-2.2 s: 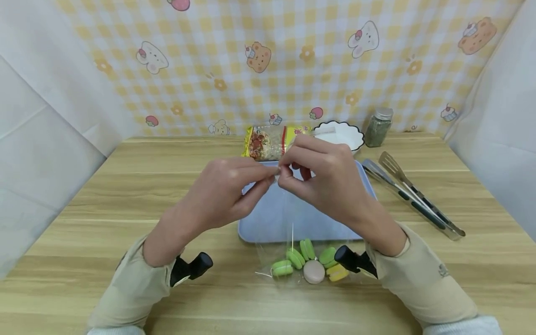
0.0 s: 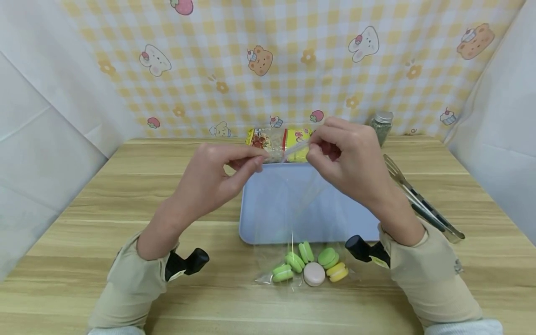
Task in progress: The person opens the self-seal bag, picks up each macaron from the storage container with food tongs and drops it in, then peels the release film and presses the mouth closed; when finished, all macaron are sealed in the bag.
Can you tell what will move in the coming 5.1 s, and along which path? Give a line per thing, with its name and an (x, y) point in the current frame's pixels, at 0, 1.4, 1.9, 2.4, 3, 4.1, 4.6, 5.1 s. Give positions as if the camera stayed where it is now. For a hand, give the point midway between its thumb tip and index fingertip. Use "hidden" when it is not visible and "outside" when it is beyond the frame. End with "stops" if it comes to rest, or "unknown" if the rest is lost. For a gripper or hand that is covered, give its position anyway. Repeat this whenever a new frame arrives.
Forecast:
thin release film strip: (297, 147) (332, 131) (345, 127) (352, 124) (358, 121) (371, 117) stops
left hand: (261, 161) (249, 154) (248, 155) (247, 155) (244, 153) stops
right hand: (315, 147) (370, 124) (388, 116) (397, 110) (403, 109) (430, 100) (433, 99) (437, 96)

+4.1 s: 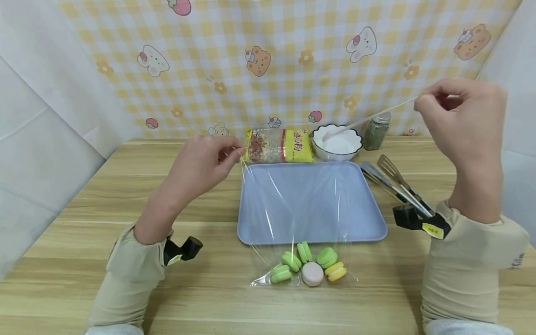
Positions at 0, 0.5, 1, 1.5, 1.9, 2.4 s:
right hand: (427, 100) (430, 99) (434, 96) stops

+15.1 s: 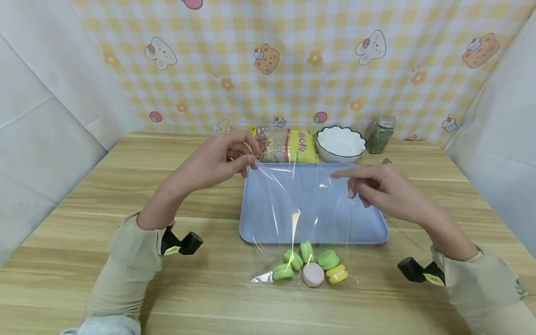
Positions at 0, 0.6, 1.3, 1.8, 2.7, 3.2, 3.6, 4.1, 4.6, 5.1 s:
clear self-seal bag of macarons: (302, 219) (306, 216) (308, 219) (309, 221) (308, 220) (309, 221) (310, 221) (310, 221) stops
left hand: (251, 159) (249, 155) (247, 164) (243, 173) (246, 170) (249, 171) (245, 172) stops
right hand: (342, 181) (352, 179) (359, 193) (359, 193) (358, 192) (357, 193) (358, 191) (360, 190) (361, 189) (365, 191)

